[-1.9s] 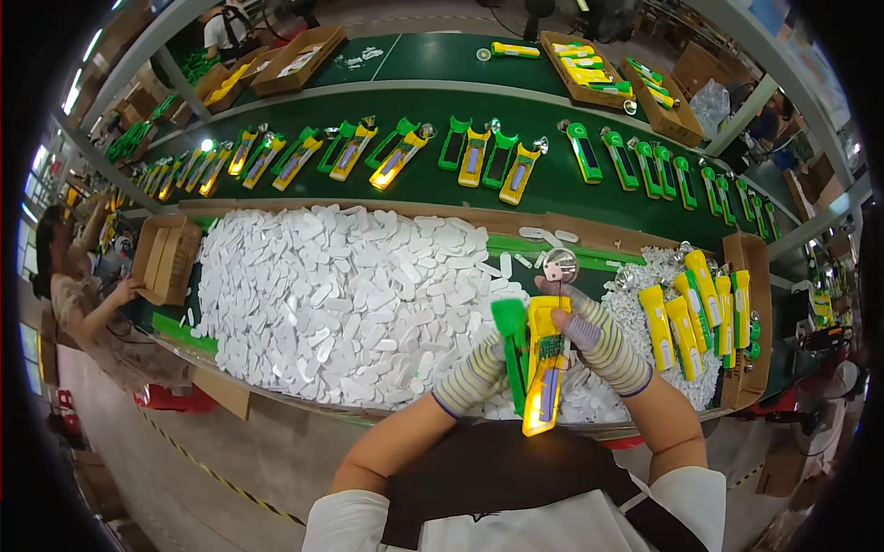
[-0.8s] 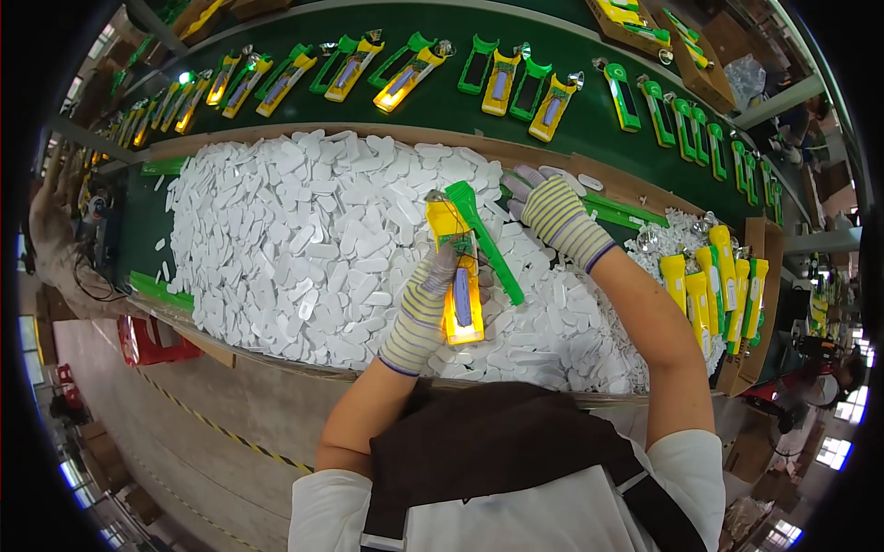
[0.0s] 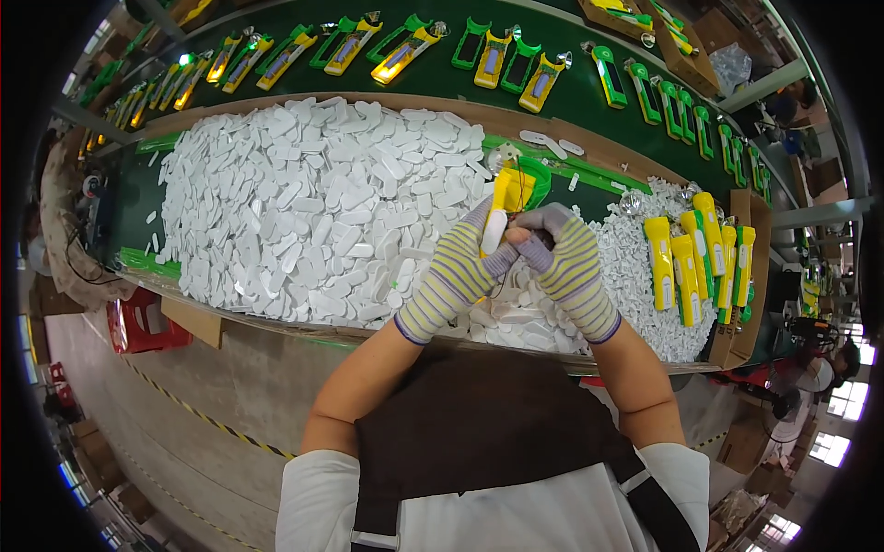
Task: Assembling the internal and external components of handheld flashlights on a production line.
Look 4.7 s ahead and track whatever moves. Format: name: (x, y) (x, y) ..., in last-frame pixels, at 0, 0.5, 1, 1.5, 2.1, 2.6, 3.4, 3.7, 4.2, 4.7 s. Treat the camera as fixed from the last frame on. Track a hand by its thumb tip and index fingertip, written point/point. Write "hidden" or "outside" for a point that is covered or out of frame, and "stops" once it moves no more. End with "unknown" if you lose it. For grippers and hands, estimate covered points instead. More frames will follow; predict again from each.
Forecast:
yellow and green flashlight: (506, 221) (483, 219) (525, 243) (559, 232) (525, 235) (526, 243) (547, 233) (560, 215) (625, 80) (620, 82)
yellow and green flashlight: (532, 76) (532, 76) (532, 76) (532, 76) (532, 76) (532, 76) (532, 76) (532, 76) (570, 85) (615, 91)
white oval plastic cover: (493, 230) (463, 207) (516, 230) (564, 216) hidden hidden (525, 245) (538, 228) hidden hidden
left hand: (522, 242)/(511, 210) (474, 196)/(494, 199) (556, 257)/(543, 224) (547, 232)/(566, 222) (548, 239)/(540, 224) (552, 249)/(545, 238) (560, 269)/(547, 218) (577, 252)/(564, 201) (579, 116)/(576, 86) (594, 143)/(617, 96)
right hand: (507, 242)/(525, 234) (506, 283)/(515, 237) (611, 209)/(596, 187) (607, 215)/(608, 206) (559, 241)/(551, 223) (560, 258)/(560, 243) (554, 247)/(564, 233) (569, 230)/(574, 227) (611, 96)/(615, 96) (639, 99)/(605, 106)

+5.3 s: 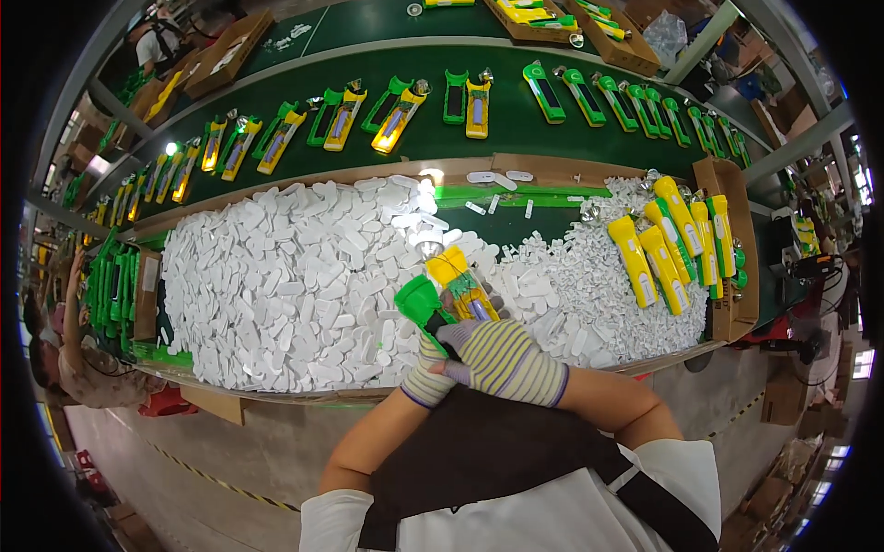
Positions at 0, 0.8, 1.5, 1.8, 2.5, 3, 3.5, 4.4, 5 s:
yellow and green flashlight: (450, 297) (408, 290) (431, 252) (423, 234) (455, 249) (489, 270) (460, 264) (496, 273) (499, 279)
white oval plastic cover: hidden hidden (416, 257) (407, 246) (435, 254) (443, 256) (452, 257) (500, 254) (482, 274)
left hand: (442, 293)/(479, 287) (378, 275)/(400, 266) (422, 255)/(413, 225) (425, 256)/(398, 211) (454, 281)/(436, 231) (465, 246)/(499, 242) (426, 248)/(471, 247) (490, 274)/(502, 259) (519, 287)/(502, 250)
right hand: (439, 370)/(448, 341) (429, 227)/(430, 219) (424, 249)/(435, 253) (418, 243)/(430, 244) (443, 255)/(453, 258) (500, 295)/(512, 278) (482, 301)/(487, 264) (537, 240)/(536, 234) (513, 272)/(508, 264)

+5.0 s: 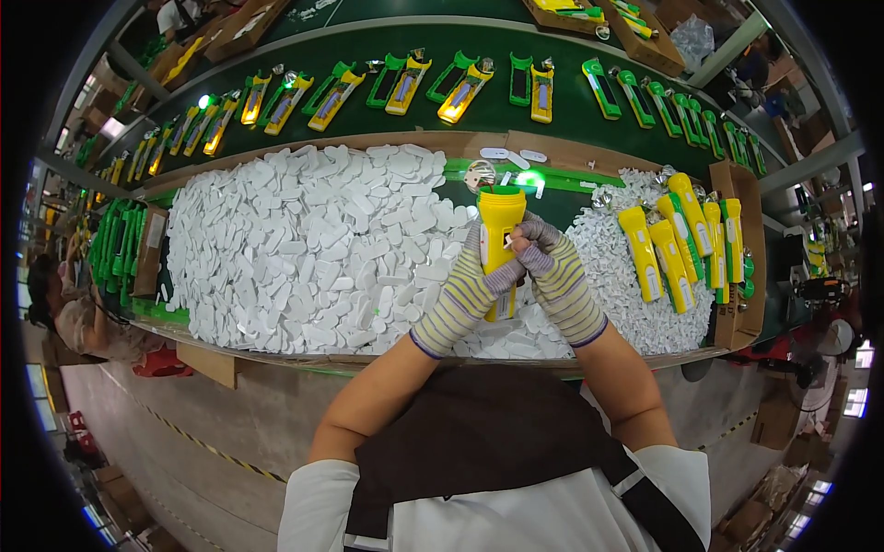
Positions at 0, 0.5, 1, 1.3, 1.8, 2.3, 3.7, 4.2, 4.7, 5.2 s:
yellow and green flashlight: (500, 248) (526, 215) (590, 63) (569, 69) (577, 83) stops
yellow and green flashlight: (532, 87) (532, 87) (547, 78) (530, 66) (512, 268) (414, 260) (444, 233) (433, 249) (422, 244) (514, 281)
white oval plastic cover: (483, 244) (504, 222) hidden hidden hidden hidden hidden hidden hidden hidden
white oval plastic cover: hidden hidden hidden hidden hidden hidden (448, 252) (433, 242) (419, 233) (523, 259)
left hand: (520, 261)/(506, 222) (542, 242)/(526, 198) (556, 93)/(535, 68) (540, 107)/(526, 66) (488, 234)/(510, 229) (376, 254)/(422, 250) (470, 261)/(436, 206) (415, 231)/(452, 220) (409, 229)/(445, 223) (543, 296)/(540, 245)
right hand: (516, 244)/(511, 237) (530, 216)/(549, 206) (572, 82)/(577, 76) (568, 99)/(572, 89) (526, 209)/(510, 207) (449, 219)/(444, 218) (447, 250)/(466, 252) (479, 276)/(493, 251) (458, 289)/(463, 248) (526, 191)/(511, 195)

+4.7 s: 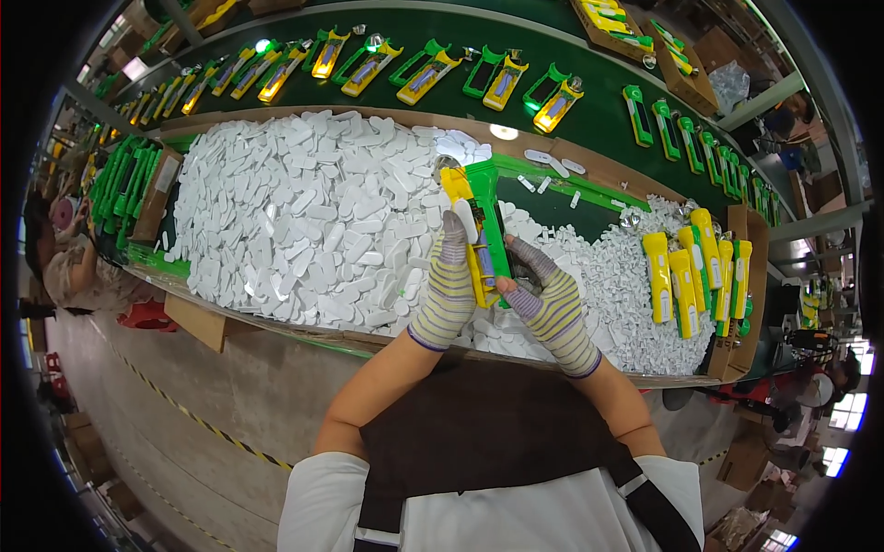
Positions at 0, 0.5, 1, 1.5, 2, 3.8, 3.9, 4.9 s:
yellow and green flashlight: (478, 232) (572, 285) (507, 232) (499, 224) (532, 224) (642, 115) stops
yellow and green flashlight: (552, 99) (552, 99) (552, 99) (552, 99) (552, 99) (530, 284) (518, 282) (490, 231)
white oval plastic cover: (466, 221) (571, 264) (513, 213) hidden hidden hidden hidden hidden
left hand: (458, 215)/(489, 216) (579, 303)/(581, 253) (503, 230)/(518, 226) (534, 221)/(517, 196) (548, 247)/(536, 199) (517, 240)/(556, 251) (506, 246)/(550, 256) (495, 239)/(493, 222)
right hand: (499, 283)/(505, 243) (598, 201)/(570, 201) (560, 238)/(567, 232) (582, 207)/(581, 202) (545, 230)/(542, 228) (556, 221)/(559, 211) (545, 228)/(562, 209) (489, 261)/(484, 235)

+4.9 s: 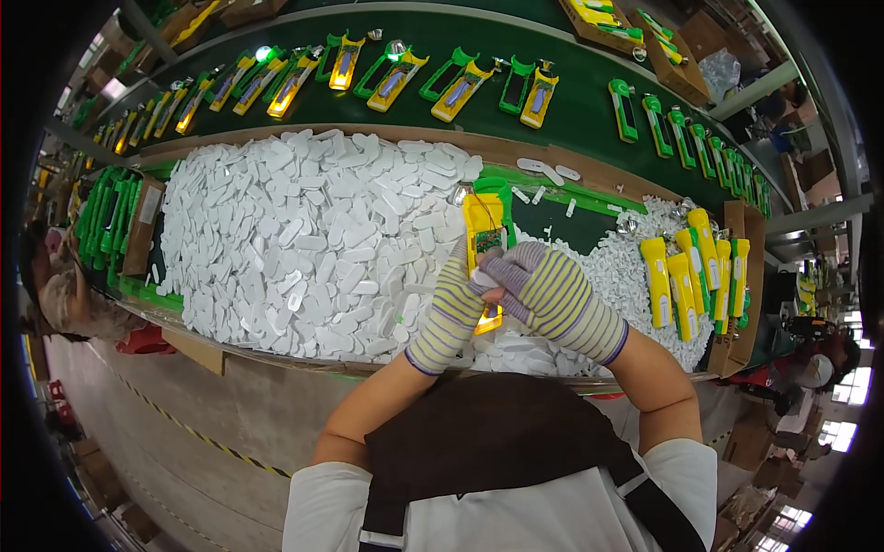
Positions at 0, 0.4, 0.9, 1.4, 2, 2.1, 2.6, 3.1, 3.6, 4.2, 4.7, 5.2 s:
yellow and green flashlight: (488, 248) (515, 250) (501, 265) (494, 258) (555, 283) (543, 270) (539, 259) (551, 260) (588, 163) (646, 123) stops
yellow and green flashlight: (529, 92) (529, 92) (529, 92) (529, 92) (529, 92) (529, 92) (529, 92) (529, 92) (529, 92) (596, 108) (511, 299) (439, 270)
white oval plastic cover: (485, 279) (506, 268) (496, 257) (487, 246) (543, 264) (533, 252) (511, 254) (521, 266) hidden hidden hidden hidden
left hand: (494, 261)/(491, 241) (524, 283)/(505, 238) (491, 247)/(515, 247) (479, 246)/(497, 230) (553, 276)/(560, 262) (525, 258)/(541, 241) (562, 269)/(549, 234) (558, 288)/(533, 213) (582, 137)/(582, 153) (590, 138)/(598, 97) (499, 268)/(533, 262) (404, 258)/(442, 260)
right hand: (490, 291)/(484, 264) (512, 267)/(523, 267) (533, 300)/(544, 273) (513, 308)/(518, 269) (564, 196)/(557, 187) (551, 234)/(539, 223) (547, 258)/(545, 257) (550, 266)/(563, 252) (577, 199)/(562, 178) (614, 98)/(596, 108) (533, 273)/(545, 244) (495, 220)/(481, 206)

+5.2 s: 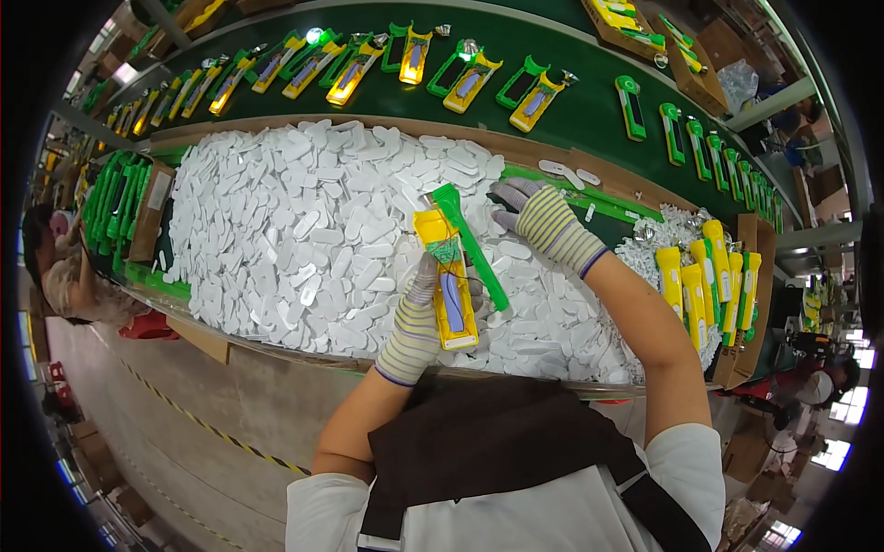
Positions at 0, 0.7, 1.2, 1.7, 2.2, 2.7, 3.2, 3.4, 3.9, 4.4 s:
yellow and green flashlight: (454, 269) (530, 245) (541, 251) (520, 268) (518, 265) (510, 255) (577, 316) (534, 279) (523, 270) (542, 269)
white oval plastic cover: hidden (519, 279) (530, 279) (523, 270) (516, 261) (510, 253) (583, 304) (549, 260) (541, 264) (534, 268)
small white switch button: hidden hidden hidden hidden hidden hidden hidden hidden (576, 251) (565, 271)
left hand: (421, 256)/(459, 259) (533, 291)/(514, 227) (542, 296)/(524, 233) (515, 255)/(535, 254) (511, 254)/(529, 244) (503, 265)/(517, 243) (605, 336)/(604, 292) (535, 267)/(556, 260) (553, 273)/(542, 251) (574, 281)/(561, 231)
right hand: (512, 220)/(498, 205) (525, 282)/(535, 286) (533, 285)/(541, 285) (547, 312)/(556, 291) (536, 317)/(552, 297) (533, 311)/(540, 269) (616, 207)/(586, 232) (580, 257)/(580, 246) (584, 249)/(584, 238) (570, 278)/(568, 273)

